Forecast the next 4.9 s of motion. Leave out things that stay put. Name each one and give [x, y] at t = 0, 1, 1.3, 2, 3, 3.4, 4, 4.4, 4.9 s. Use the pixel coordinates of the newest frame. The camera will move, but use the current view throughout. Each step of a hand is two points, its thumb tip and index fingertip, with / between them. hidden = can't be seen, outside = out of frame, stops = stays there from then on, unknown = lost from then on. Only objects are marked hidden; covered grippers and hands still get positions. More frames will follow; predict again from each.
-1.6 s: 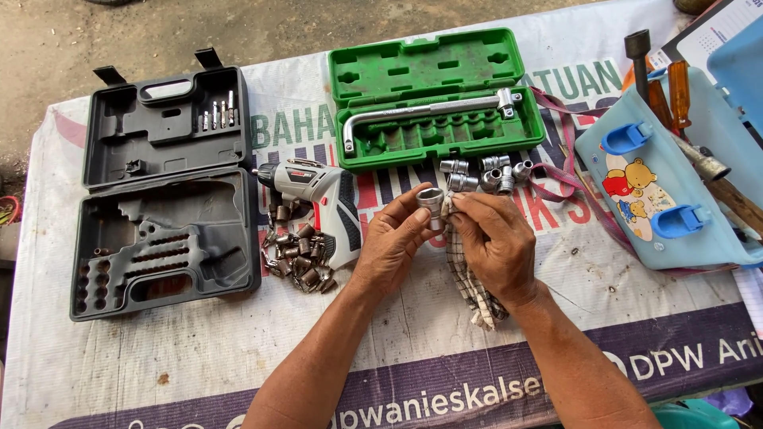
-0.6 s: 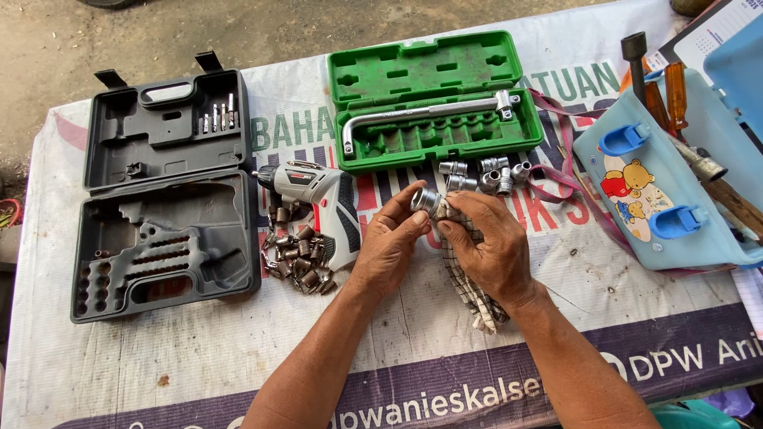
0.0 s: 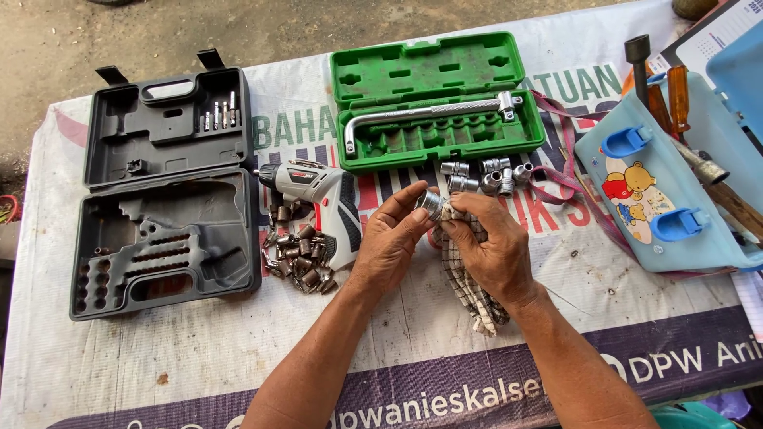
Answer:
left hand: [425, 211]/[423, 183] [424, 207]/[425, 190] [419, 206]/[425, 192] [428, 212]/[430, 191] [417, 204]/[413, 188] [431, 215]/[418, 180] [431, 215]/[431, 188] [429, 211]/[429, 185] [437, 220]/[424, 188]

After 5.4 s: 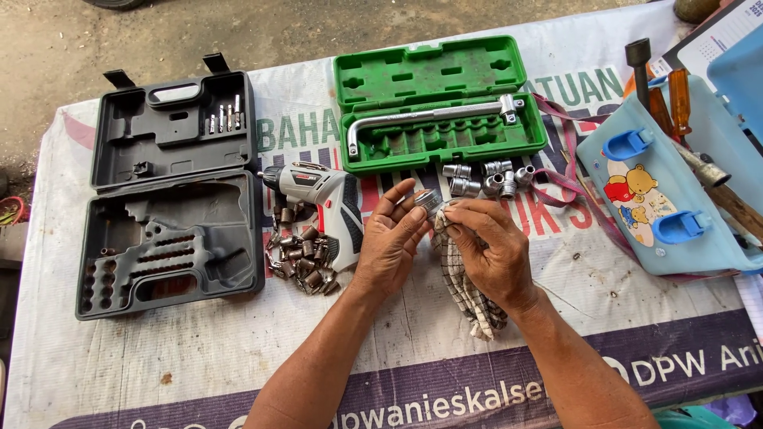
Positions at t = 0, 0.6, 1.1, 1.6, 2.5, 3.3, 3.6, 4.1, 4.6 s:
left hand: [421, 211]/[410, 183] [418, 210]/[416, 184] [428, 216]/[426, 186] [431, 219]/[421, 199] [434, 218]/[430, 190] [434, 218]/[429, 194] [424, 213]/[417, 193] [431, 219]/[420, 189] [436, 222]/[431, 193]
right hand: [448, 224]/[445, 212] [460, 213]/[454, 203] [462, 212]/[456, 200] [455, 216]/[460, 202] [464, 209]/[459, 203] [466, 208]/[460, 199] [458, 214]/[461, 200] [452, 218]/[450, 209] [456, 214]/[454, 202]

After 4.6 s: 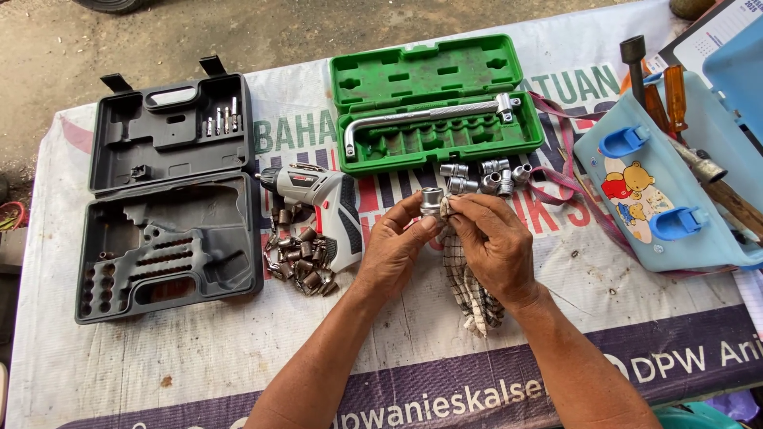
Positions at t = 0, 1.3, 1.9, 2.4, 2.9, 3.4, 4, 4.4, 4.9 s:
left hand: [434, 221]/[429, 193] [417, 208]/[416, 181] [421, 211]/[423, 195] [421, 208]/[425, 191] [423, 208]/[432, 205] [415, 203]/[429, 196] [421, 209]/[430, 194] stops

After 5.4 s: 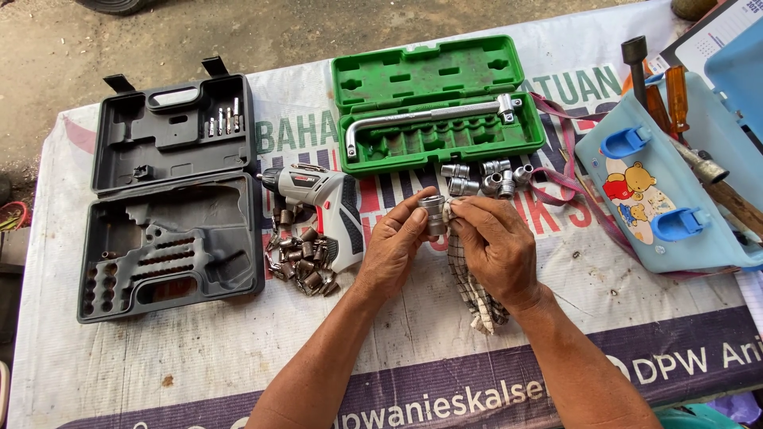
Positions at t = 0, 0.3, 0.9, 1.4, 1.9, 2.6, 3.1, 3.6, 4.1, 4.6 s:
left hand: [421, 210]/[429, 189] [428, 215]/[431, 190] [421, 210]/[424, 186] [421, 212]/[420, 194] [444, 237]/[429, 205] [439, 222]/[428, 206] [423, 211]/[441, 200] [431, 221]/[426, 191] [423, 211]/[425, 191] [440, 220]/[434, 194]

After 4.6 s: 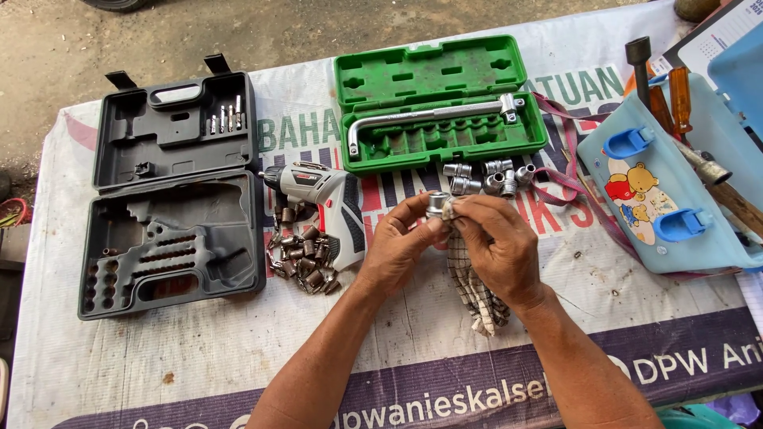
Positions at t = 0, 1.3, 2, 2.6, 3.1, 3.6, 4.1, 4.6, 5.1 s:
large chrome socket: [438, 206] [427, 210] [434, 213] [429, 206] [424, 209] [431, 219] [423, 226] [368, 149] [376, 140]
left hand: [442, 220]/[436, 194] [423, 212]/[425, 191] [424, 206]/[431, 193] [424, 209]/[418, 181] [430, 214]/[414, 194] [444, 233]/[427, 200] [444, 245]/[425, 192] [384, 168]/[369, 125] [390, 155]/[378, 120]
right hand: [459, 214]/[453, 205] [457, 222]/[451, 210] [464, 214]/[460, 204] [452, 222]/[448, 211] [458, 215]/[456, 205] [455, 214]/[454, 206] [446, 223]/[441, 218] [458, 211]/[457, 202] [454, 213]/[451, 203]

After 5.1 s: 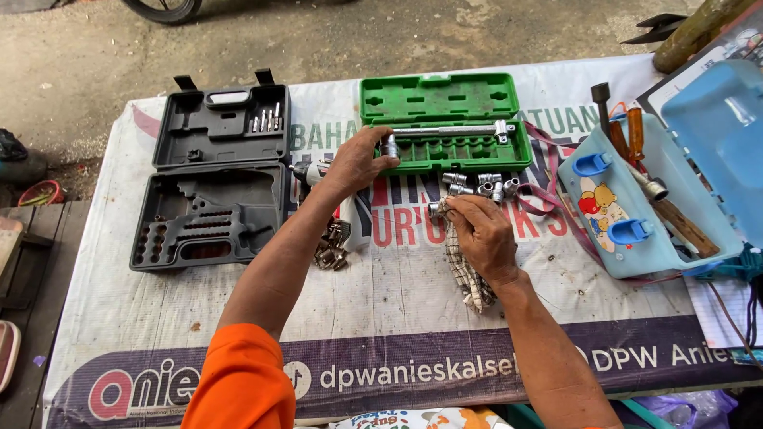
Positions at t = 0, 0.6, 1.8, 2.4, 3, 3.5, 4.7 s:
checkered cloth: [464, 262] [466, 263] [474, 256] [499, 245] [469, 261] [462, 254] [468, 253]
left hand: [400, 161]/[392, 131] [399, 165]/[395, 135] [403, 162]/[403, 148] [442, 228]/[444, 195] [440, 216]/[434, 203] [435, 212]/[435, 198] [441, 220]/[440, 198]
right hand: [450, 211]/[447, 201] [450, 211]/[449, 203] [466, 203]/[465, 195] [502, 194]/[506, 183] [454, 211]/[452, 202] [446, 211]/[445, 198] [459, 205]/[457, 196]

